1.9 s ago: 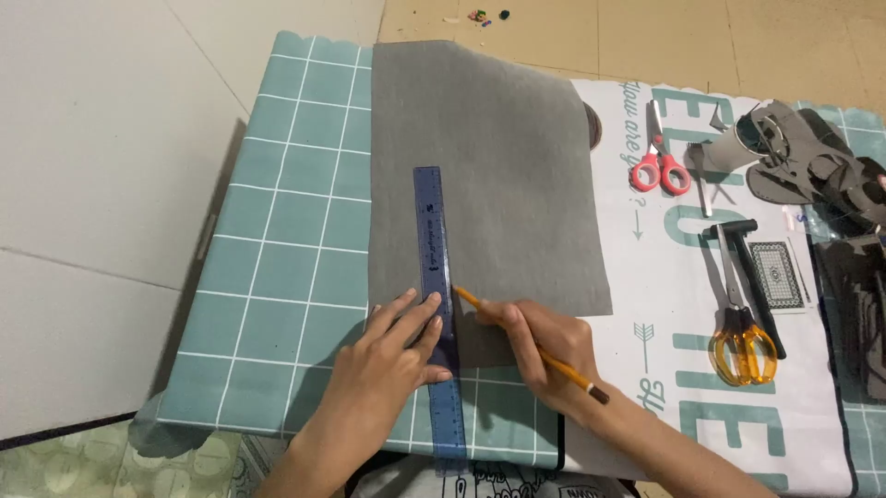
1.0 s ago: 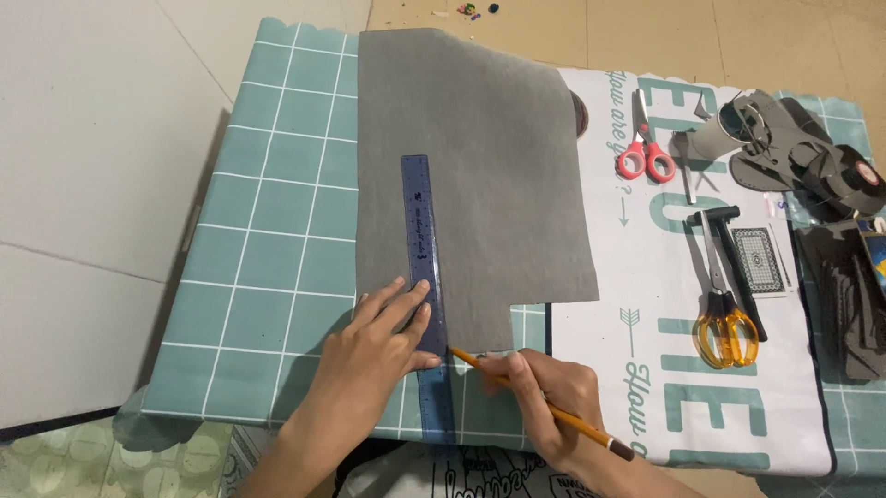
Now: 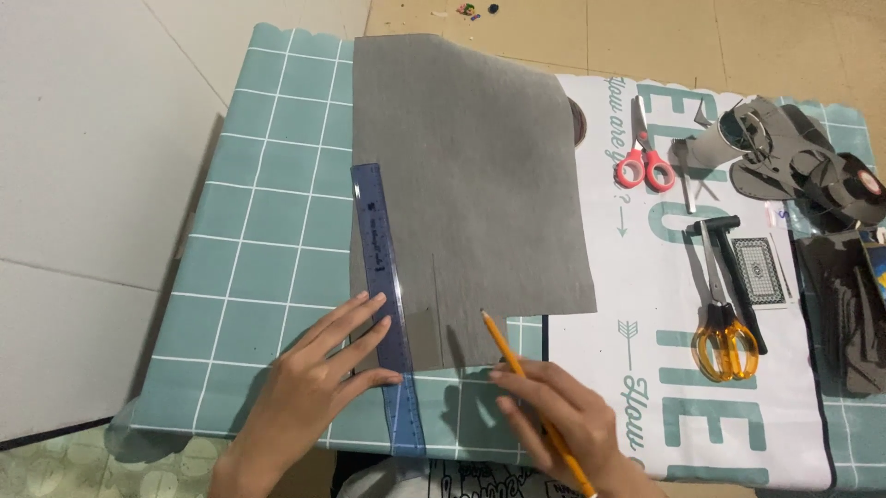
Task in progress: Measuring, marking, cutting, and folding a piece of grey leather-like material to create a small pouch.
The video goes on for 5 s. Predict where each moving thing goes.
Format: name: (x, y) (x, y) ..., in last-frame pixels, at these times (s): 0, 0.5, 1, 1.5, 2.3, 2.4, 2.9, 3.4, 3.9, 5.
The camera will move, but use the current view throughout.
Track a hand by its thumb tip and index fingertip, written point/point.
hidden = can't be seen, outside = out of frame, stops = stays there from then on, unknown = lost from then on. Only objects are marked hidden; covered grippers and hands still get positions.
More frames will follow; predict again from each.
blue plastic ruler: (386, 307) (394, 300) (475, 260) (542, 235) stops
orange pencil: (537, 404) (428, 443) (594, 398) (612, 376) (608, 370) (608, 370) (608, 371) (606, 370) (624, 378) (543, 301)
left hand: (391, 381)/(393, 321) (395, 383)/(400, 318) (398, 380)/(429, 354) (396, 377)/(425, 356) (398, 376)/(426, 354) (399, 376)/(427, 354) (400, 374)/(427, 353) (397, 373)/(429, 353) (398, 375)/(428, 350) (432, 378)/(438, 331)
right hand: (501, 402)/(495, 380) (421, 470)/(426, 464) (555, 384)/(569, 401) (603, 353)/(595, 356) (593, 347)/(588, 350) (591, 349)/(587, 349) (592, 355)/(587, 347) (592, 348)/(586, 349) (609, 353)/(586, 349) (558, 260)/(495, 284)

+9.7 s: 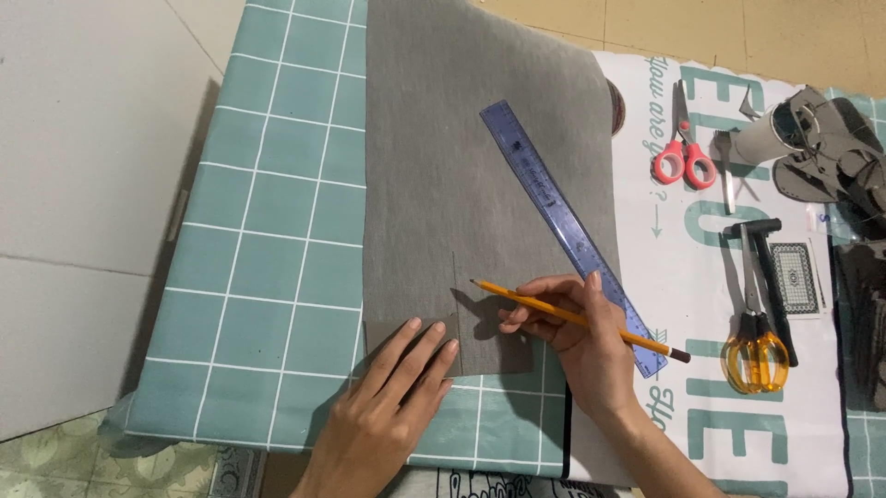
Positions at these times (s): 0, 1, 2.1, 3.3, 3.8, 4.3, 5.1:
orange pencil: (580, 320) (580, 321) (580, 320) (579, 320) (579, 320) (577, 321) (658, 328)
right hand: (591, 276)/(520, 294) (591, 278)/(520, 295) (592, 276)/(521, 294) (589, 277)/(519, 294) (590, 276)/(521, 294) (588, 277)/(519, 296) (599, 316)/(621, 318)

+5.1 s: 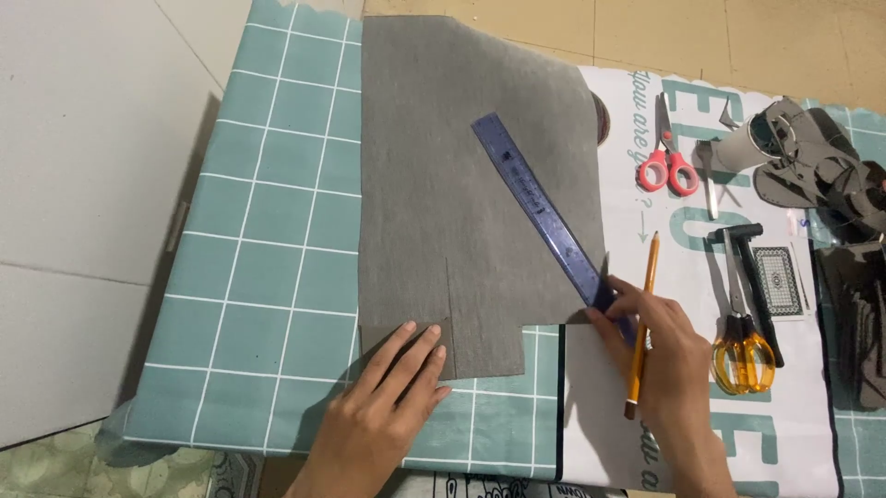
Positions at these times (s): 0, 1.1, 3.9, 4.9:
small grey leather rectangle: (406, 349) (310, 314) (309, 307) (309, 307)
blue plastic ruler: (559, 243) (646, 248) stops
orange pencil: (642, 325) (743, 346) (657, 329) (657, 329)
orange-handled scissors: (738, 322) (738, 322) (506, 455) (511, 443)
left hand: (447, 388)/(444, 354) (335, 347)/(336, 308) (492, 372)/(413, 315) (492, 374)/(422, 318)
right hand: (590, 317)/(610, 319) (668, 334)/(683, 326) (464, 462)/(470, 473) (502, 476)/(510, 490)

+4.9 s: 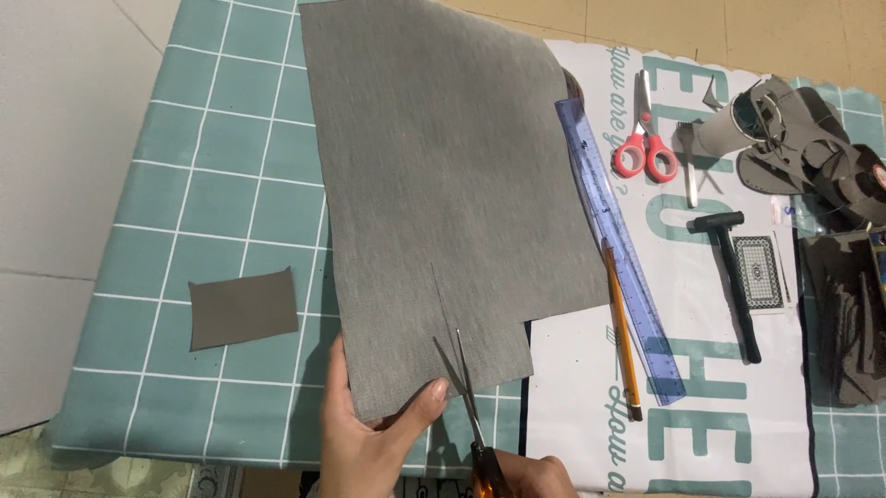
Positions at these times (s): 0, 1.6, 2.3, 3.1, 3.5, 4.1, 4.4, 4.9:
orange-handled scissors: (479, 443) (483, 440) (484, 436) (478, 427) (477, 426) (481, 411) (478, 403) (476, 401)
left hand: (444, 379)/(376, 316) (443, 377)/(376, 318) (447, 380)/(381, 330) (441, 386)/(380, 329) (441, 386)/(381, 328) (444, 386)/(384, 336) (447, 392)/(389, 339) (449, 395)/(396, 341)
right hand: (466, 480)/(475, 491) (473, 481)/outside (476, 480)/(485, 490) (475, 463)/(481, 484) (474, 465)/(486, 486) (475, 457)/(472, 475) (477, 447)/(477, 467) (476, 439)/(487, 465)

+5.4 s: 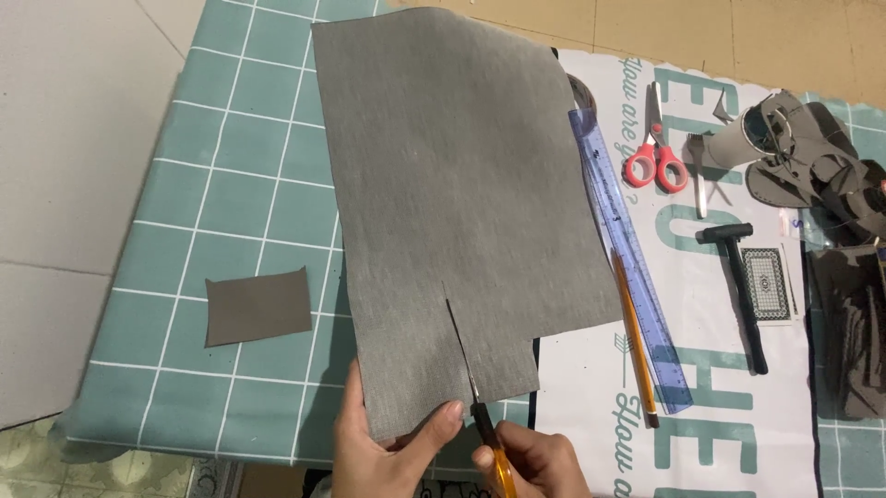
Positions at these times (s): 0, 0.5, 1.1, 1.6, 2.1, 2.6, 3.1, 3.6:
large grey leather sheet: (457, 212) (454, 214) (452, 214) (452, 221) (452, 222) (460, 232) stops
orange-handled scissors: (479, 407) (480, 390) (481, 388) (479, 376) (480, 376) (482, 351) stops
left hand: (461, 396)/(404, 340) (472, 392)/(414, 334) (480, 394)/(423, 338) (478, 400)/(424, 343) (474, 418)/(426, 360) (478, 428)/(434, 368) (476, 427)/(434, 358) (475, 428)/(430, 357)
right hand: (474, 447)/(498, 473) (474, 427)/(499, 456) (477, 420)/(504, 456) (474, 401)/(506, 446) (477, 393)/(507, 437) (473, 373)/(505, 419) (473, 376)/(500, 422) (471, 380)/(515, 421)

